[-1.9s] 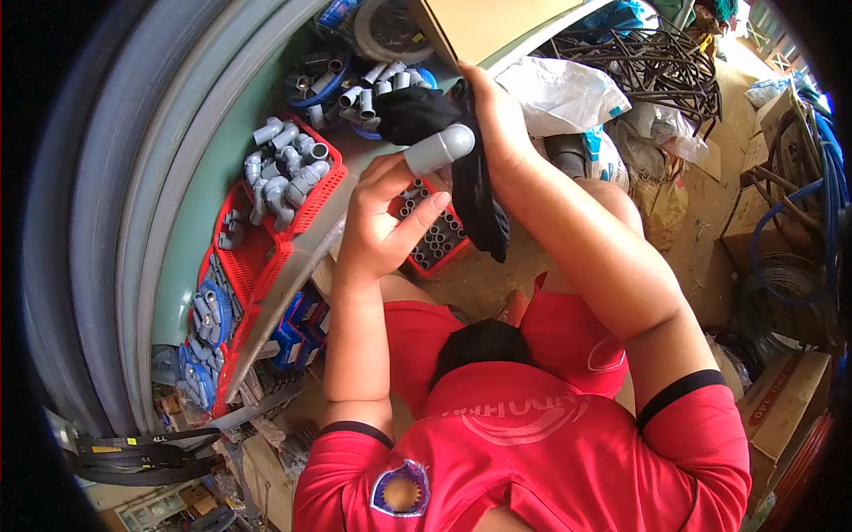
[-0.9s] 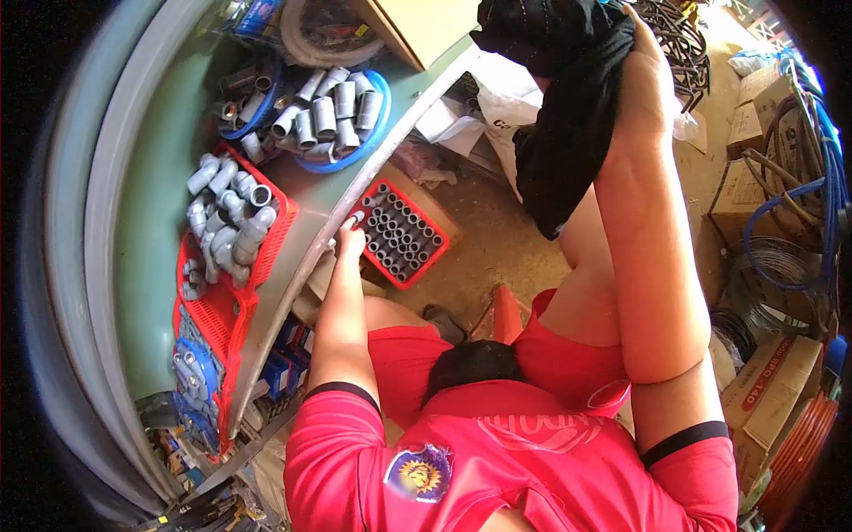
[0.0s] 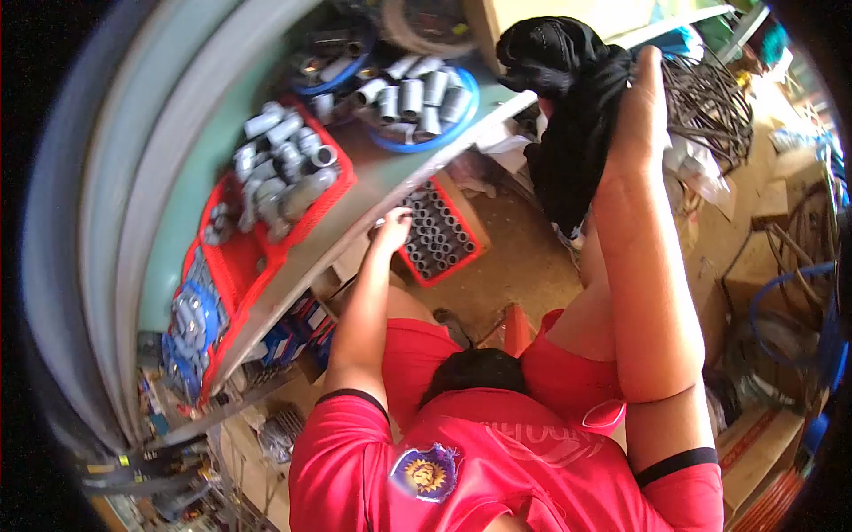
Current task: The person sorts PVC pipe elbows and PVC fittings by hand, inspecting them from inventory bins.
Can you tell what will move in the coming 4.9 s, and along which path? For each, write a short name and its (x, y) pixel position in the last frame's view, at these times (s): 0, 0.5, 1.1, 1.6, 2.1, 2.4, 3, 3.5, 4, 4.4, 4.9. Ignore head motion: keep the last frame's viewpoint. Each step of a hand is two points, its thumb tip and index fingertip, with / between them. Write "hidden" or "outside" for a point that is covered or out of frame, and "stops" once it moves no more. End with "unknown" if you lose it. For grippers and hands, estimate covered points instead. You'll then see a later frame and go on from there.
black cloth: (572, 106) (521, 131) (509, 138) (486, 144) (313, 323) (438, 328) (380, 294) (377, 208) (450, 251) (534, 150) (558, 143)
gray PVC elbow: hidden hidden (219, 232) (222, 240) (270, 266) (404, 326) (400, 353) (364, 273) (428, 295) (532, 363) (426, 223)
left hand: (406, 219)/(407, 210) (232, 261)/(238, 259) (230, 240)/(216, 219) (228, 240)/(222, 230) (386, 333)/(367, 284) (448, 355)/(423, 261) (416, 380)/(419, 268) (325, 296)/(366, 245) (368, 323)/(426, 245) (488, 364)/(514, 298) (425, 230)/(421, 218)
right hand: (636, 50)/(579, 40) (539, 72)/(513, 74) (529, 81)/(509, 83) (503, 79)/(482, 75) (343, 350)/(318, 324) (393, 229)/(417, 263) (410, 257)/(415, 258) (404, 236)/(373, 205) (421, 130)/(397, 190) (612, 31)/(551, 50) (642, 60)/(598, 65)

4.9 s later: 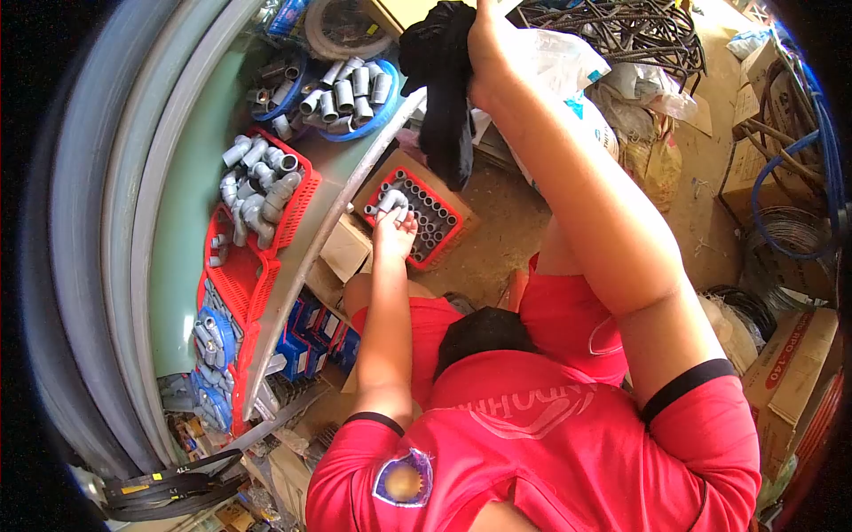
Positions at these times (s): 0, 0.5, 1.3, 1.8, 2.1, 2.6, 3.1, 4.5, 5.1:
black cloth: (442, 77) (429, 66) (417, 75) (423, 78) (418, 79) (408, 79) (433, 99) (370, 259) (328, 221)
gray PVC elbow: (394, 201) (383, 218) (381, 213) (385, 213) (383, 213) (362, 216) (362, 216) hidden hidden
gray PVC elbow: hidden hidden hidden hidden hidden (190, 238) hidden hidden (281, 228)
left hand: (397, 209)/(392, 200) (397, 230)/(389, 214) (393, 234)/(396, 226) (397, 236)/(392, 226) (398, 233)/(394, 225) (388, 248)/(399, 232) (227, 250)/(218, 223) (361, 258)/(334, 186) (302, 245)/(289, 175)
right hand: outside/(444, 6) outside/(426, 11) outside/(399, 28) (429, 14)/(408, 40) (423, 13)/(404, 40) (411, 8)/(387, 31) (436, 17)/(411, 55) (298, 201)/(304, 182) (295, 249)/(264, 199)

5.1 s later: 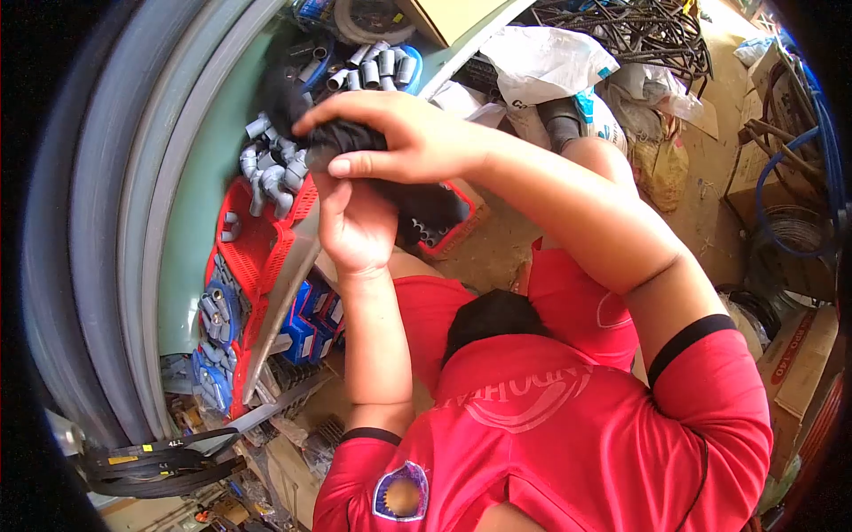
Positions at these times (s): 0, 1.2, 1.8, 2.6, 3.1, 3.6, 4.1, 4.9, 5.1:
black cloth: (366, 153) (402, 138) (359, 95) (470, 33) (490, 23) (495, 29) (482, 35) (438, 45) (424, 68)
gray PVC elbow: (318, 160) (367, 127) (407, 153) (430, 170) (422, 173) (423, 174) (421, 172) hidden hidden
left hand: (335, 181)/(325, 124) (373, 157)/(363, 116) (410, 161)/(363, 100) (441, 184)/(438, 175) (425, 192)/(425, 186) (428, 193)/(426, 188) (430, 192)/(428, 189) (431, 189)/(432, 184) (354, 227)/(368, 219)
right hand: (332, 173)/(306, 132) (403, 21)/(377, 75) (336, 118)/(338, 88) outside outside outside outside outside outside/(415, 20)

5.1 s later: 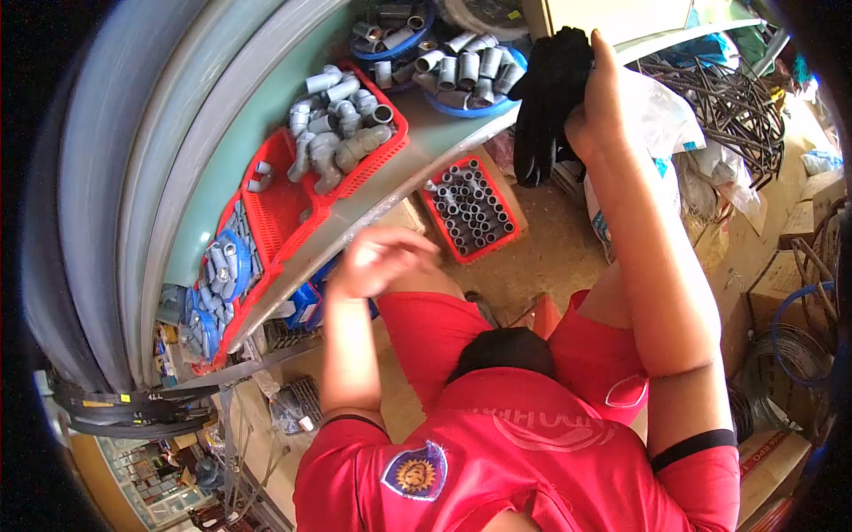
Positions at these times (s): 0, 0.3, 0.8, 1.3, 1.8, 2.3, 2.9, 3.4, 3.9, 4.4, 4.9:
black cloth: (550, 100) (545, 121) (538, 105) (454, 76) (491, 262) (503, 197) (551, 152) (506, 214) (516, 155) (531, 189) (507, 197)
gray PVC elbow: (261, 177) (261, 174) (263, 183) (281, 183) hidden hidden hidden hidden hidden hidden hidden
left hand: (414, 251)/(429, 243) (269, 181)/(248, 163) (278, 187)/(266, 173) (269, 206)/(272, 182) (478, 240)/(461, 168) (458, 213)/(469, 158) (524, 231)/(517, 156) (489, 228)/(504, 189) (428, 206)/(462, 173) (506, 224)/(513, 178) (456, 226)/(478, 163)
right hand: (604, 32)/(560, 40) (574, 56)/(543, 65) (556, 44)/(540, 56) (518, 38)/(472, 28) (425, 170)/(456, 166) (467, 223)/(475, 168) (622, 69)/(574, 87) (532, 115)/(510, 155) (467, 263)/(473, 200) (588, 86)/(526, 124) (535, 125)/(506, 139)

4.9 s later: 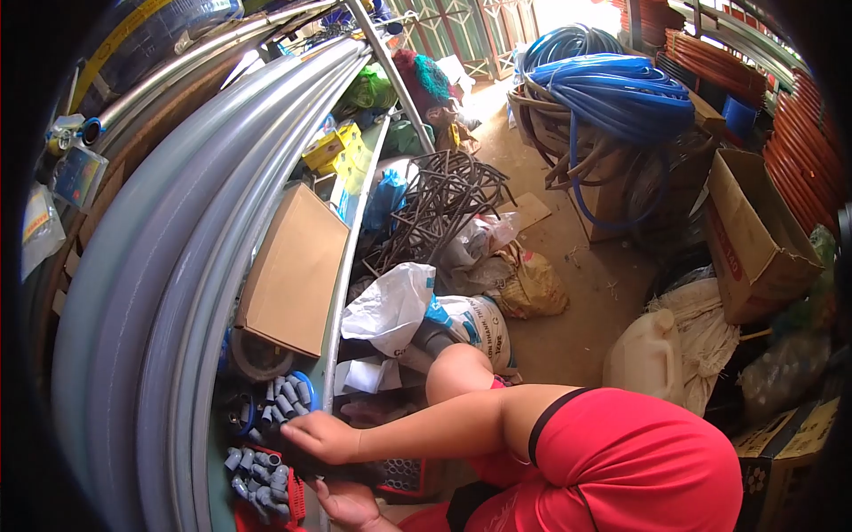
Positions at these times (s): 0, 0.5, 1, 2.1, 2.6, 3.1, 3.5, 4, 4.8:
black cloth: (313, 459) (310, 452) (332, 411) (350, 362) (325, 385) (320, 395) (321, 394) (326, 392) (308, 404)
gray PVC elbow: hidden hidden (296, 450) (361, 467) (387, 476) (389, 477) (391, 477) (381, 480) hidden
left hand: (315, 484)/(306, 453) (335, 477)/(313, 447) (309, 498)/(289, 455) (368, 472)/(362, 466) (396, 481)/(388, 473) (399, 487)/(402, 480) (400, 487)/(400, 481) (403, 484)/(401, 480) outside
right hand: (285, 432)/(297, 438) (293, 463)/(287, 434) (296, 356)/(285, 379) (324, 306)/(310, 325) (282, 329)/(283, 349) (280, 345)/(281, 364) (283, 345)/(287, 363) (293, 352)/(296, 369) (287, 352)/(278, 380)

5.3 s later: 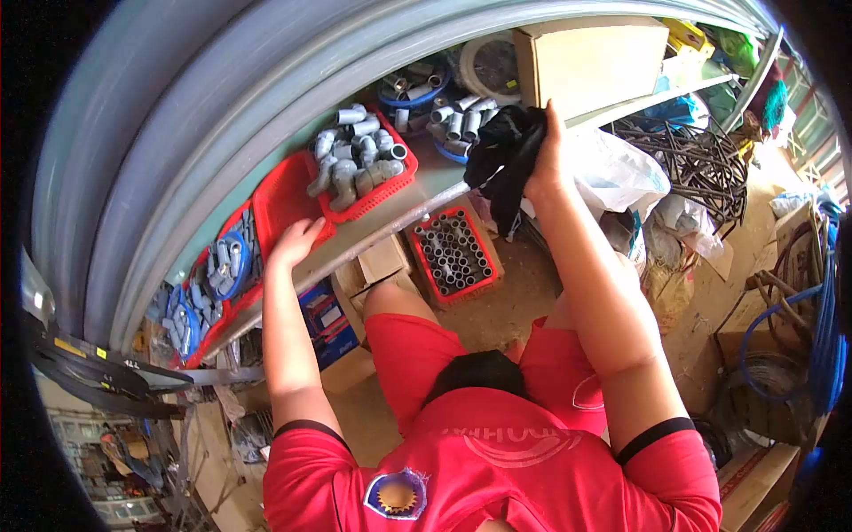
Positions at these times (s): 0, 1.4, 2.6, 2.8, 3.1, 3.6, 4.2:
black cloth: (506, 157) (550, 239) (482, 235) (479, 227) (521, 251) (527, 224) (492, 210)
small gray PVC fitting: hidden hidden hidden hidden (468, 174) (451, 177) (429, 182)
left hand: (323, 220)/(316, 228) (466, 192)/(481, 165) (432, 230)/(435, 192) (434, 208)/(431, 175) (459, 189)/(476, 153) (491, 215)/(484, 193) (427, 184)/(462, 192)
right hand: (552, 104)/(517, 104) (527, 210)/(540, 170) (447, 209)/(463, 178) (457, 180)/(465, 159) (475, 177)/(469, 184) (514, 177)/(524, 154) (480, 223)/(469, 155)

